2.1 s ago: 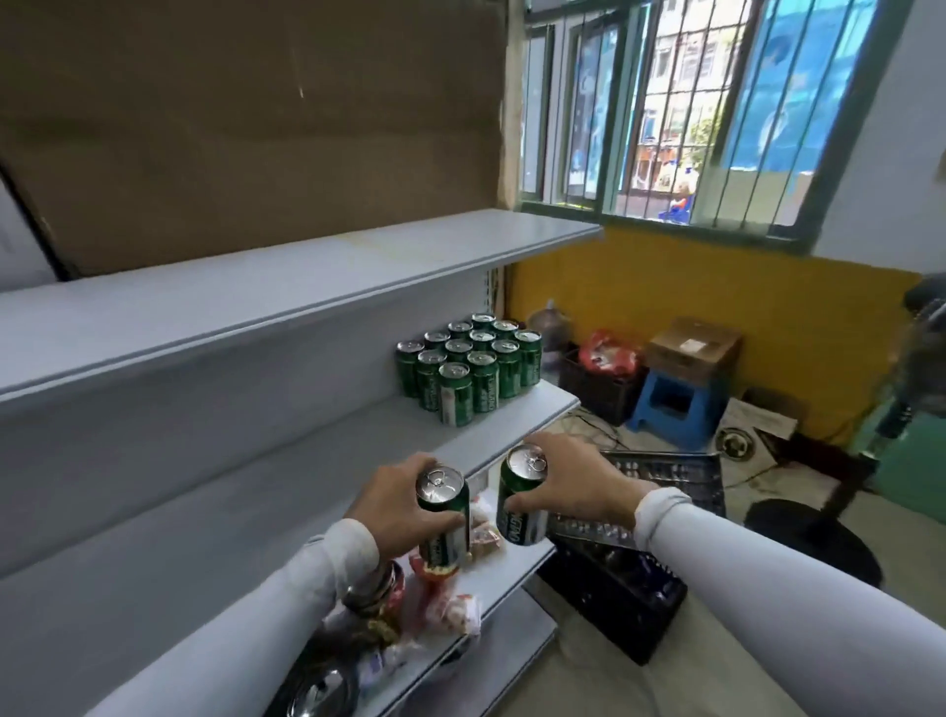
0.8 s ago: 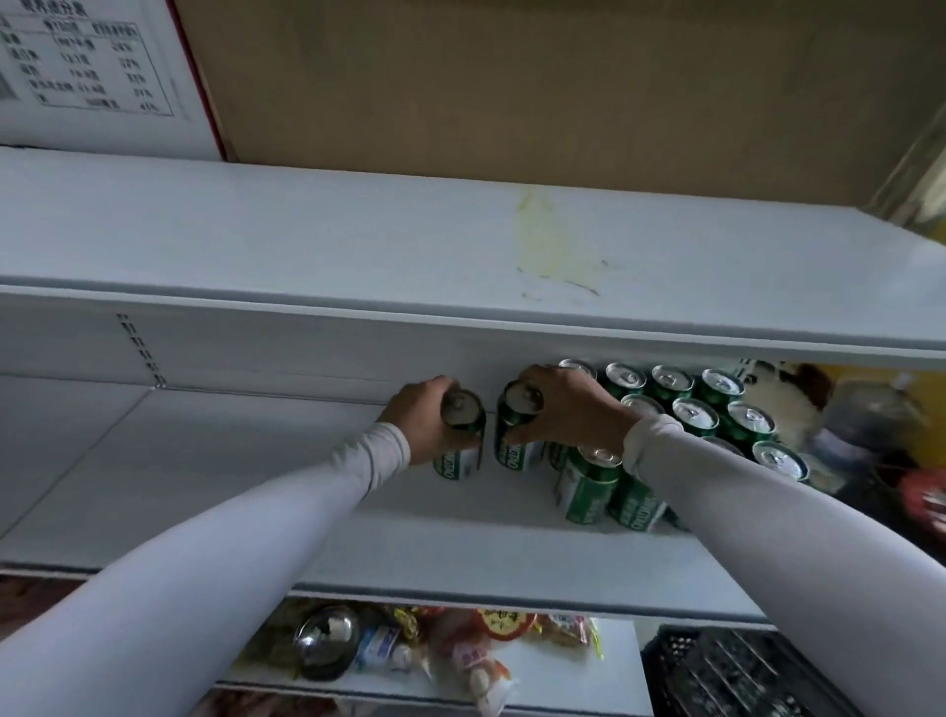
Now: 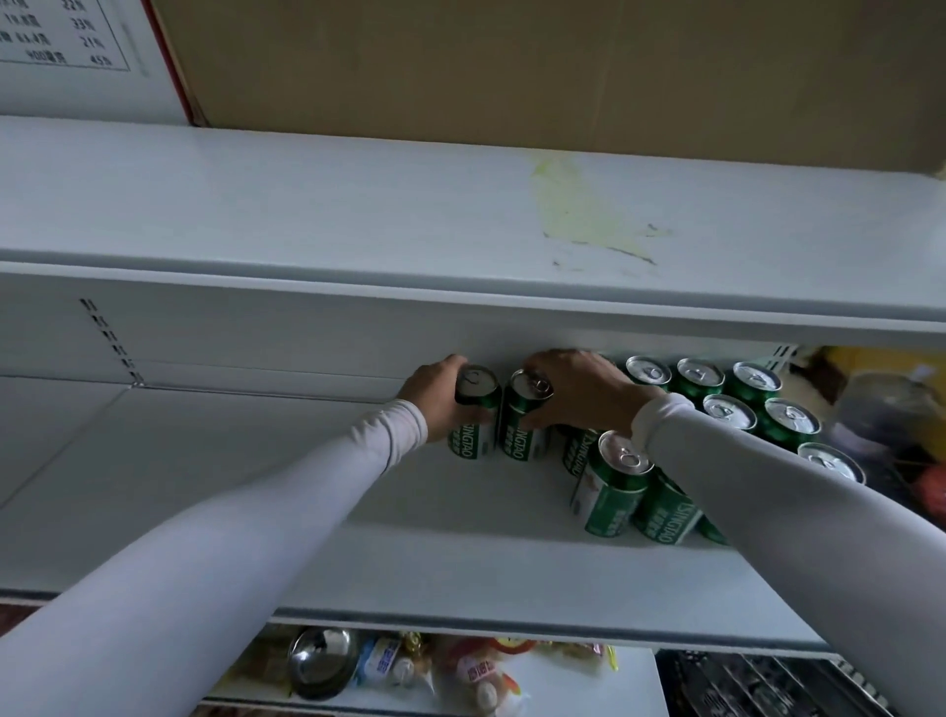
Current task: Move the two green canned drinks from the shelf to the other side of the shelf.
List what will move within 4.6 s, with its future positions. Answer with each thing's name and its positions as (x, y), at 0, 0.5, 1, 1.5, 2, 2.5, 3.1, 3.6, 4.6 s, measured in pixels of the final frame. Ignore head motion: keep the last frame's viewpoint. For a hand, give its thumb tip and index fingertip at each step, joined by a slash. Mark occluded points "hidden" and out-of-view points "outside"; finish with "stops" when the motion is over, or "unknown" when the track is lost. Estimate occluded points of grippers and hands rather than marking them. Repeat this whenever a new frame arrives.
green beer can: (473, 411) (484, 394) stops
green beer can: (525, 414) (532, 396) (534, 396) stops
left hand: (493, 416)/(472, 377) (503, 392)/(479, 355) (506, 401)/(477, 358) (427, 456)/(399, 417) (4, 574)/outside outside outside outside outside
right hand: (519, 423)/(530, 379) (523, 402)/(535, 360) (534, 403)/(538, 353) (446, 432)/(450, 376) (27, 535)/(68, 456) outside outside outside outside

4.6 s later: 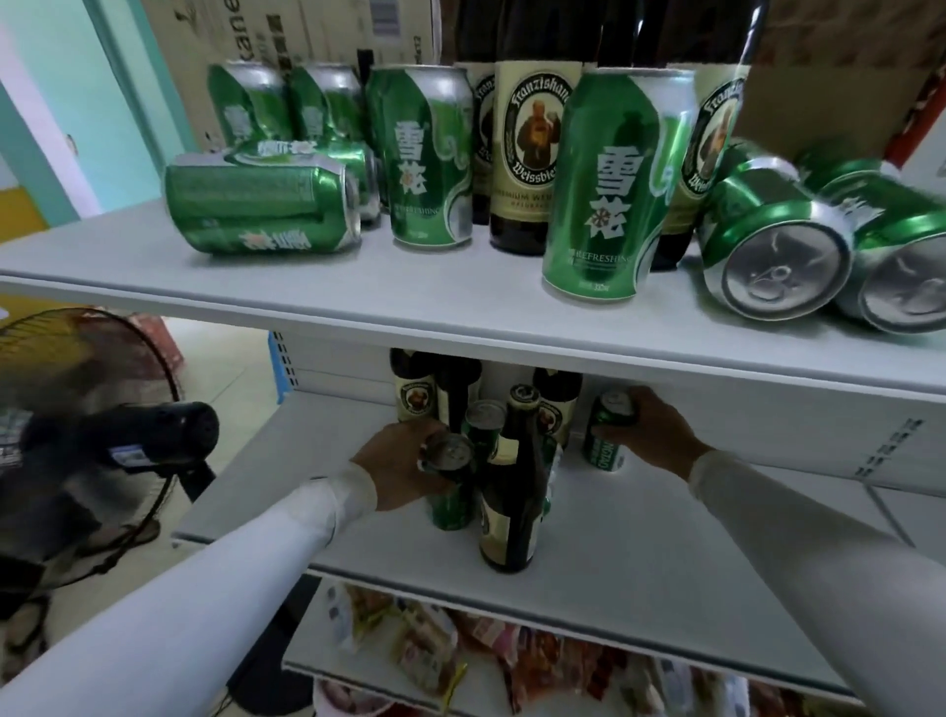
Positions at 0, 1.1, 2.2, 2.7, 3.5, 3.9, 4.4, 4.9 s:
green beer can: (448, 480) (428, 484) (404, 538) outside hidden outside outside outside
green beer can: (609, 430) (616, 505) (621, 548) outside hidden hidden outside outside
left hand: (454, 484)/(453, 436) (459, 478)/(435, 441) (435, 545)/(424, 504) outside/(783, 715) unknown
right hand: (600, 435)/(618, 402) (605, 520)/(618, 467) (594, 542)/(633, 516) outside unknown

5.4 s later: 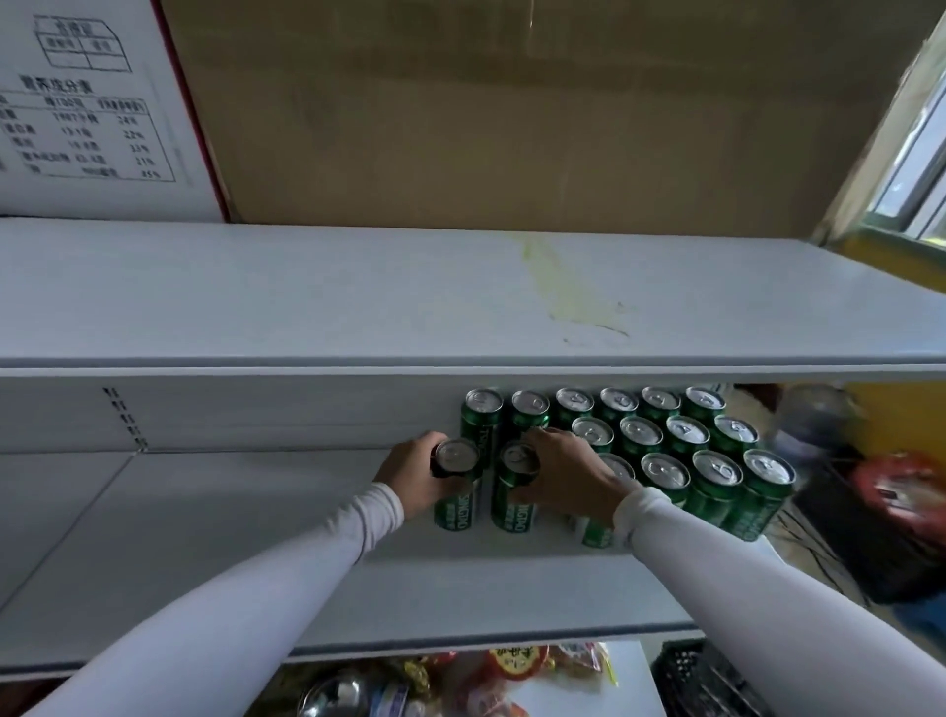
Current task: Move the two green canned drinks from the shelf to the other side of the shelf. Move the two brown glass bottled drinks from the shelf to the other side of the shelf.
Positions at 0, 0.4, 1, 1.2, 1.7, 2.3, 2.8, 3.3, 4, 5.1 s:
green beer can: (455, 483) (475, 464) (481, 462) stops
green beer can: (516, 486) (525, 464) stops
left hand: (472, 486)/(452, 455) (491, 465)/(472, 431) (499, 464)/(475, 430) (491, 471)/(459, 429) (421, 533)/(397, 496) outside outside outside outside outside
right hand: (510, 498)/(526, 456) (520, 471)/(541, 435) (525, 471)/(544, 437) (527, 471)/(545, 434) (506, 486)/(516, 445) outside outside outside outside outside

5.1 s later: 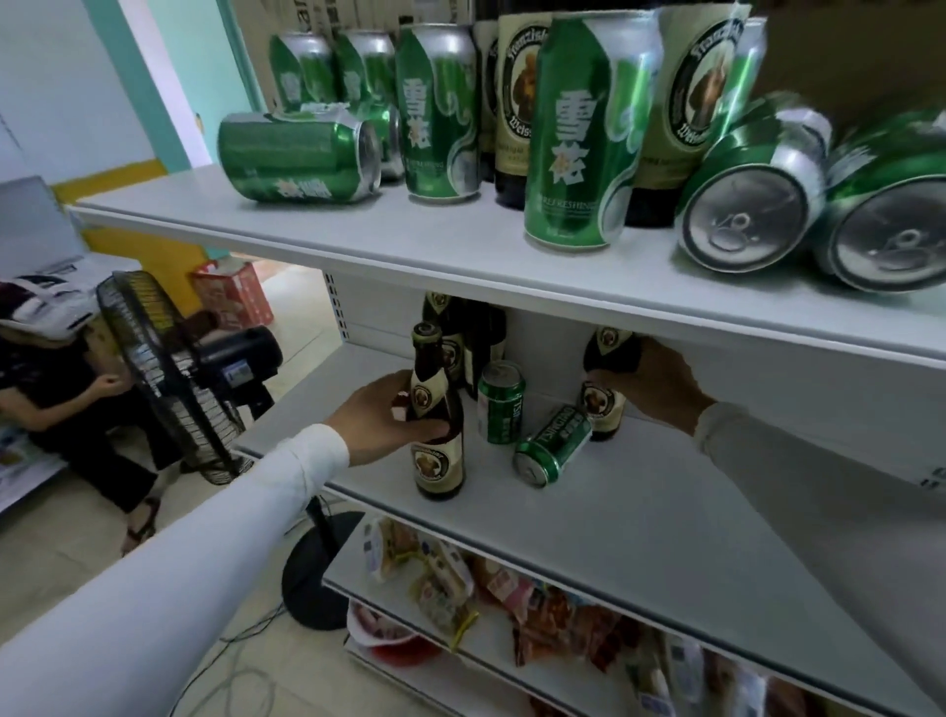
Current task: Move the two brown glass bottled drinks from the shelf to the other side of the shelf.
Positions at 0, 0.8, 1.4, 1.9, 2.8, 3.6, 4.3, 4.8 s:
brown glass beer bottle: (435, 418) (455, 422) (700, 597) hidden outside outside outside outside
brown glass beer bottle: (606, 384) (657, 414) outside hidden hidden outside outside outside
left hand: (450, 425)/(436, 384) (476, 427)/(459, 403) (747, 643)/(734, 571) unknown
right hand: (588, 376)/(606, 364) (633, 419)/(661, 390) (891, 711)/outside unknown

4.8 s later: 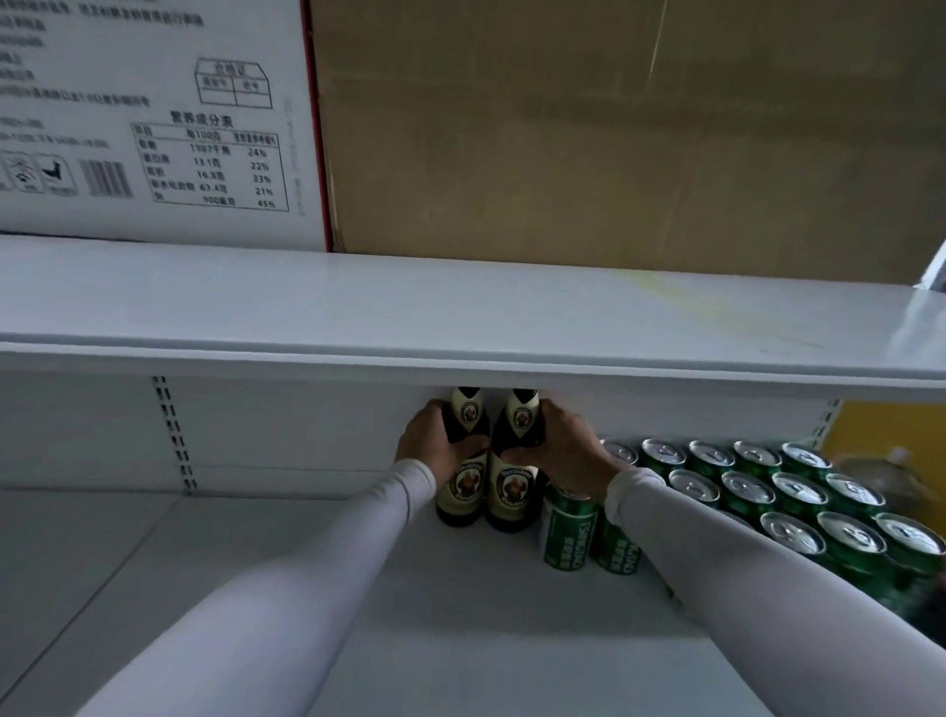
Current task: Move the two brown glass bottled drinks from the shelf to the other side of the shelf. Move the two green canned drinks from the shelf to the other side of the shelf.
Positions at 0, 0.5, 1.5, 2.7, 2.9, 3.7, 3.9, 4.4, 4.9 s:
left hand: (490, 439)/(454, 413) (474, 463)/(436, 441) (88, 706)/(85, 621) outside outside outside outside outside outside
right hand: (501, 457)/(520, 426) (515, 464)/(539, 439) (190, 654)/(248, 566) outside outside outside outside outside outside

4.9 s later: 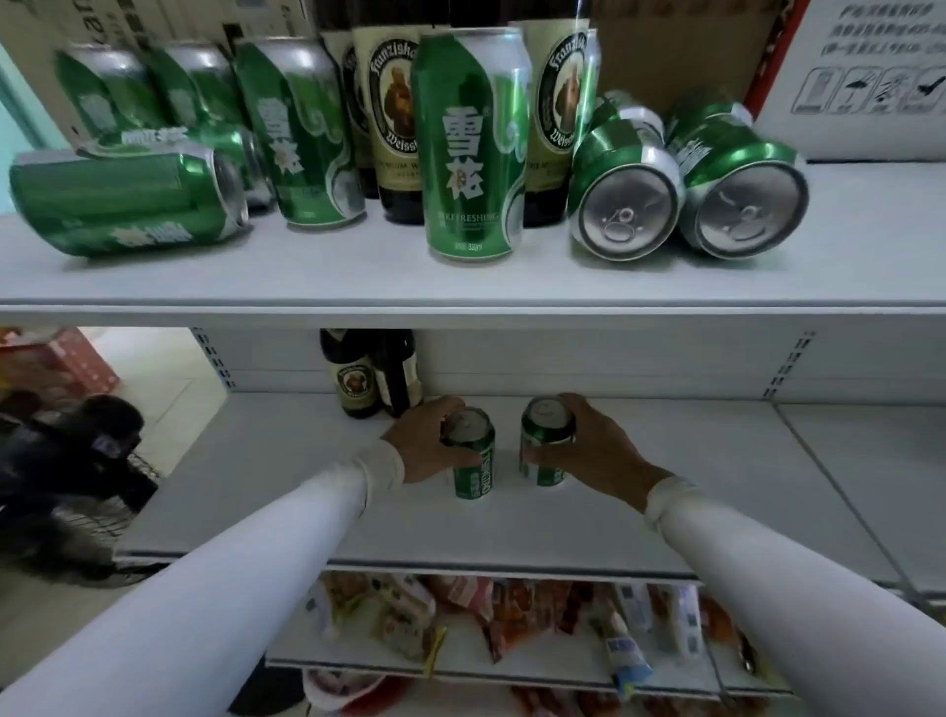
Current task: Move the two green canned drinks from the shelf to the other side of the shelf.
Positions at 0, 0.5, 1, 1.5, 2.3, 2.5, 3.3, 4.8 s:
green beer can: (470, 452) (527, 461) outside outside outside outside outside outside
green beer can: (547, 441) (633, 475) outside outside outside outside outside outside
left hand: (482, 455)/(465, 409) (546, 476)/(543, 435) outside outside outside outside outside outside
right hand: (523, 452)/(543, 405) (609, 478)/(647, 437) outside unknown

